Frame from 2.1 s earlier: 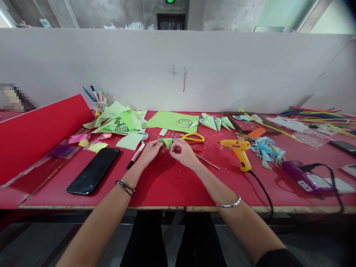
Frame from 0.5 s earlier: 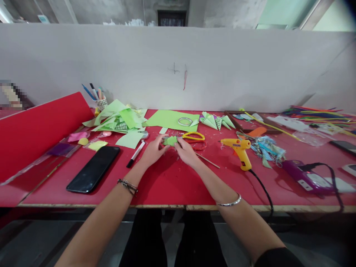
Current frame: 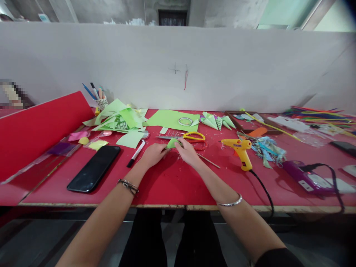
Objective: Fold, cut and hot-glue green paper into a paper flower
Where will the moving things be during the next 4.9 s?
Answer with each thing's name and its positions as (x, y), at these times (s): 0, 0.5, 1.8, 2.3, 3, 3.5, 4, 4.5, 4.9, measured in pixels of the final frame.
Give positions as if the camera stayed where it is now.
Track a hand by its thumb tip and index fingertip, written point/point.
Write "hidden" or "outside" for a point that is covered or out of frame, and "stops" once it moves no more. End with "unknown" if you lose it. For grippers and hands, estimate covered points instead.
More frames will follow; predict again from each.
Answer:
green paper triangle: (171, 143) (171, 145) (176, 148) (175, 149) (176, 151) (176, 151) (175, 146) (176, 147) (176, 151)
left hand: (169, 149)/(167, 153) (169, 151)/(168, 150) (173, 149)/(171, 152) (169, 140)/(168, 150) (171, 143)/(169, 151) (172, 144)/(169, 152) (171, 141)/(169, 150) (172, 142)/(170, 150) (172, 144)/(168, 155)

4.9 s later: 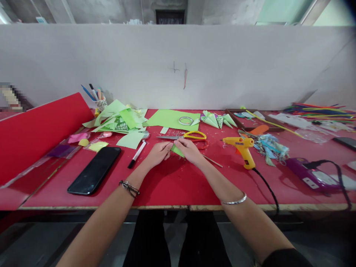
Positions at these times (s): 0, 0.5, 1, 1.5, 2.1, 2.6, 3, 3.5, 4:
green paper triangle: (177, 151) (177, 149) (177, 152) (177, 153) (177, 156) (176, 154) (174, 152) (173, 150) (171, 142)
left hand: (173, 143)/(169, 155) (172, 140)/(169, 153) (173, 142)/(167, 155) (173, 142)/(170, 156) (172, 142)/(169, 157) (171, 141)/(166, 152) (171, 141)/(165, 148) (168, 138)/(162, 146) (177, 149)/(177, 147)
right hand: (174, 142)/(176, 148) (174, 141)/(176, 148) (172, 143)/(172, 150) (172, 142)/(169, 153) (170, 145)/(168, 154) (171, 143)/(170, 153) (173, 142)/(172, 152) (172, 143)/(173, 153) (173, 149)/(166, 136)

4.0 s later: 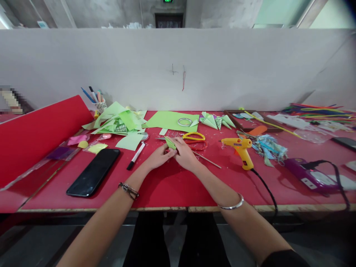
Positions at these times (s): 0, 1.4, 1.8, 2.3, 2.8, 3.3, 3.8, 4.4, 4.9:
green paper triangle: (170, 143) (170, 140) (174, 154) (176, 169) stops
green paper triangle: hidden (173, 150) (173, 150) (173, 150) (173, 150) (166, 154) (162, 156) stops
thin wooden stick: (207, 159) (207, 159) (207, 159) (187, 148) (202, 160) (203, 169) (187, 172) (186, 174) (184, 174)
left hand: (175, 150)/(176, 149) (161, 144)/(162, 142) (171, 158)/(172, 157) (174, 174)/(175, 173) (173, 151)/(174, 142) (164, 153)/(164, 151) (167, 168)/(169, 164) (173, 180)/(172, 175) (172, 178)/(172, 176)
right hand: (172, 150)/(165, 137) (187, 140)/(180, 138) (188, 145)/(183, 142) (194, 149)/(191, 146) (197, 158)/(192, 158) (198, 164)/(192, 165) (180, 175)/(175, 173) (178, 177)/(173, 178) (179, 178)/(176, 179)

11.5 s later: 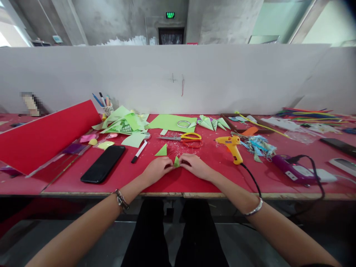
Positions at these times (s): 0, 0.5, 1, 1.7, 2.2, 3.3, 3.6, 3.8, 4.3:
left hand: (175, 167)/(172, 170) (175, 167)/(172, 168) (174, 167)/(175, 166) (172, 168)/(173, 167) (173, 166)/(171, 168) (175, 166)/(173, 165) (170, 165)/(171, 164) (171, 166)/(168, 166) (174, 158)/(170, 167)

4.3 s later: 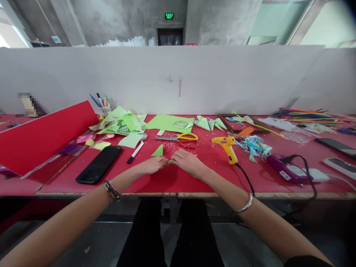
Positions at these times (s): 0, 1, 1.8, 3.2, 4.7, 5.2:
green paper triangle: (170, 162) (170, 164) (169, 165) (169, 172) (164, 146) (164, 146)
green paper triangle: (159, 151) (159, 151) (159, 151) (159, 151) (160, 151) (173, 168)
thin wooden stick: hidden hidden (184, 158) (179, 164) (192, 162) (174, 171)
left hand: (169, 159)/(166, 167) (170, 163)/(161, 172) (170, 164)/(159, 173) (168, 173)/(157, 187) (159, 154)/(158, 152) (173, 166)/(169, 171)
right hand: (173, 163)/(173, 163) (175, 165)/(176, 165) (176, 163)/(174, 163) (172, 166)/(169, 164) (199, 167)/(197, 163) (183, 172)/(179, 169)

